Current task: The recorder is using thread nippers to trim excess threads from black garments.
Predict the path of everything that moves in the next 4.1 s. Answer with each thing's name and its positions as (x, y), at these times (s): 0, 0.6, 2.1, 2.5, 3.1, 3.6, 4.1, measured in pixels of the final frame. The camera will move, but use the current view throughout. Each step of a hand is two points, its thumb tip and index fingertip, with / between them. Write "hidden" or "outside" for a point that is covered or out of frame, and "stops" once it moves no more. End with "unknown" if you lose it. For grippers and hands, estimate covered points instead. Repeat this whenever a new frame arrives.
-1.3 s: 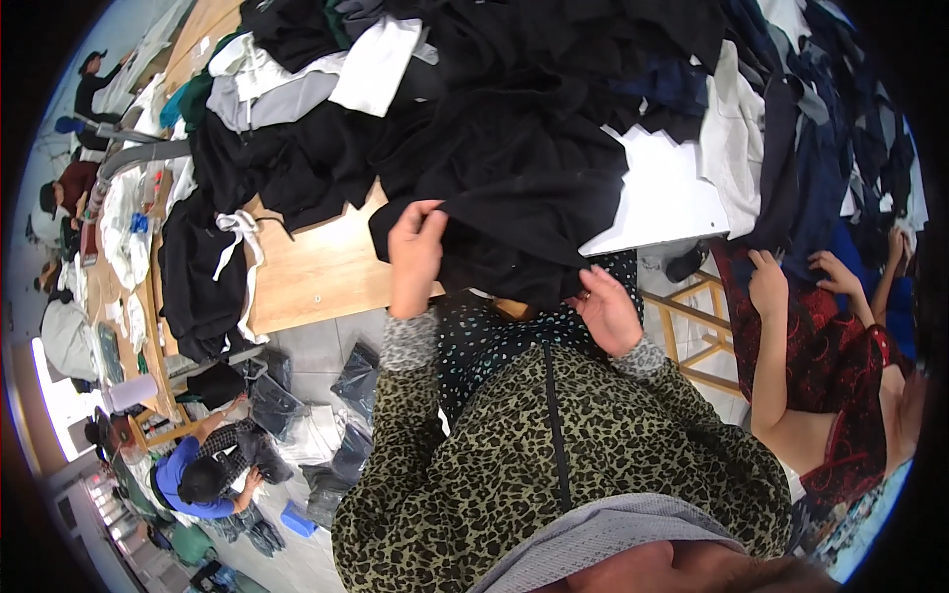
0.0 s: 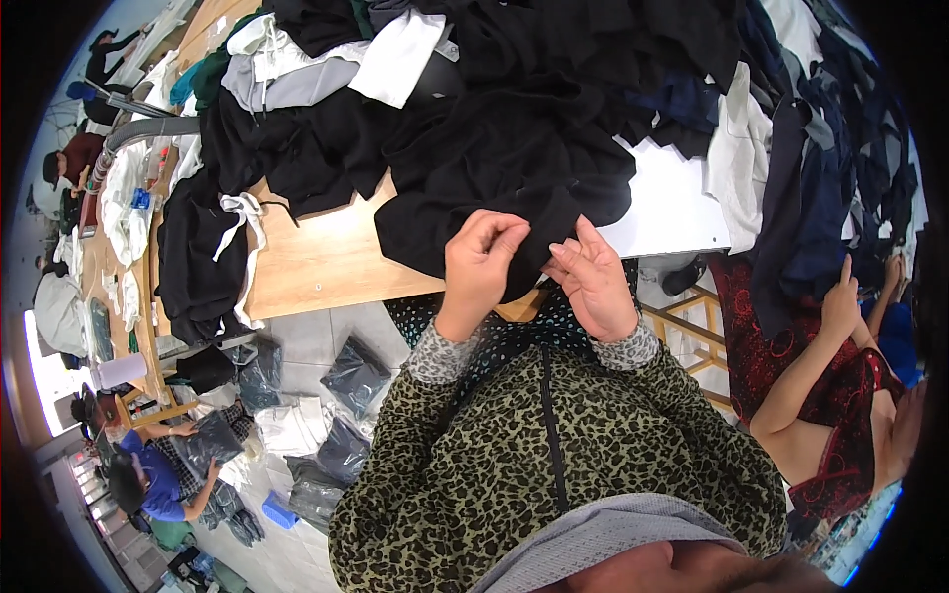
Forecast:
black garment: (507, 185) (513, 194) (506, 199) (501, 192) (488, 187) stops
thread nippers: (546, 276) (550, 279) (621, 259) (486, 245) (511, 206) (540, 258) (557, 261)
left hand: (522, 231)/(520, 222) (416, 333)/(417, 332) (473, 237)/(467, 239) (511, 248)/(506, 248) (521, 212)/(519, 203) (520, 249)/(513, 234) (524, 242)/(525, 243)
right hand: (558, 246)/(555, 207) (587, 243)/(589, 205) (620, 244)/(629, 221) (536, 255)/(515, 218) (539, 270)/(518, 241) (533, 251)/(539, 203) (548, 248)/(547, 215)

